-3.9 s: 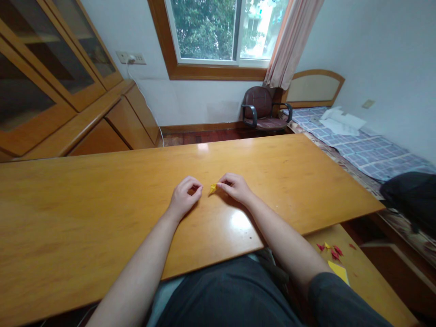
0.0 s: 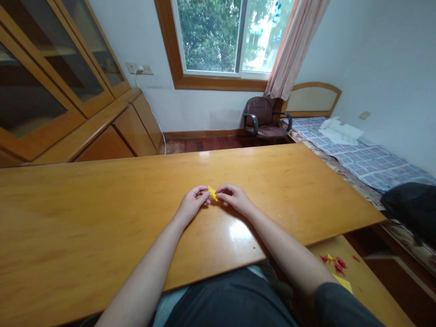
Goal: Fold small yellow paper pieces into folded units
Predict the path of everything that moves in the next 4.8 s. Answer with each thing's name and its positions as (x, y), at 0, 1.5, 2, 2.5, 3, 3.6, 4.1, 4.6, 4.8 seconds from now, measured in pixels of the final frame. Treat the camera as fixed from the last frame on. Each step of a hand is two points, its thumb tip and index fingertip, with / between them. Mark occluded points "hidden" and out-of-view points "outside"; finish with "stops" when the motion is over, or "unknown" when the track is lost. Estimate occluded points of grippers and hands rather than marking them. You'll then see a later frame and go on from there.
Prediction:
left hand: (210, 193)/(208, 192) (214, 200)/(214, 200) (215, 200)/(214, 201) (213, 198)/(212, 201) (210, 193)/(208, 196) (210, 194)/(208, 195) stops

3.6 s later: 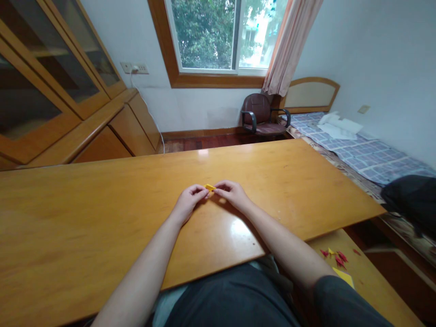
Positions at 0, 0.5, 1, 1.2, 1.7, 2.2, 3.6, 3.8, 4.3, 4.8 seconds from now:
small folded yellow paper crane: (210, 188) (211, 187) (211, 187) (211, 187) (211, 187) (212, 191) (212, 197) stops

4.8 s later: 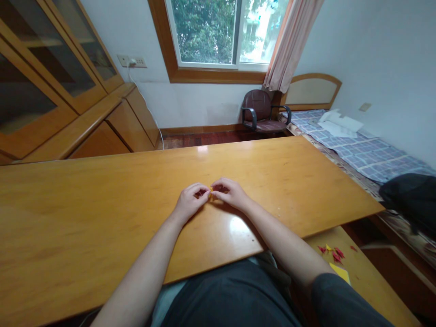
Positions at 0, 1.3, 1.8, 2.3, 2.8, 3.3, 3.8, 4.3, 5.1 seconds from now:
left hand: (209, 193)/(209, 194) (208, 191)/(209, 194) (208, 190)/(208, 193) (204, 189)/(206, 190) (204, 187)/(205, 188) (204, 187)/(204, 190) (207, 191)/(209, 188) (206, 190)/(206, 192) (205, 190)/(209, 185)

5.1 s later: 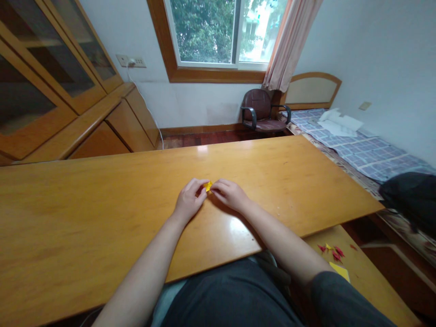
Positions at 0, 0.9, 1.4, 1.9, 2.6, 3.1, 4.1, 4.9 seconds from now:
left hand: (205, 190)/(209, 184) (209, 197)/(207, 191) (209, 196)/(209, 191) (204, 194)/(208, 190) (205, 191)/(207, 189) (206, 188)/(203, 183) (207, 189)/(204, 179) (212, 196)/(213, 185)

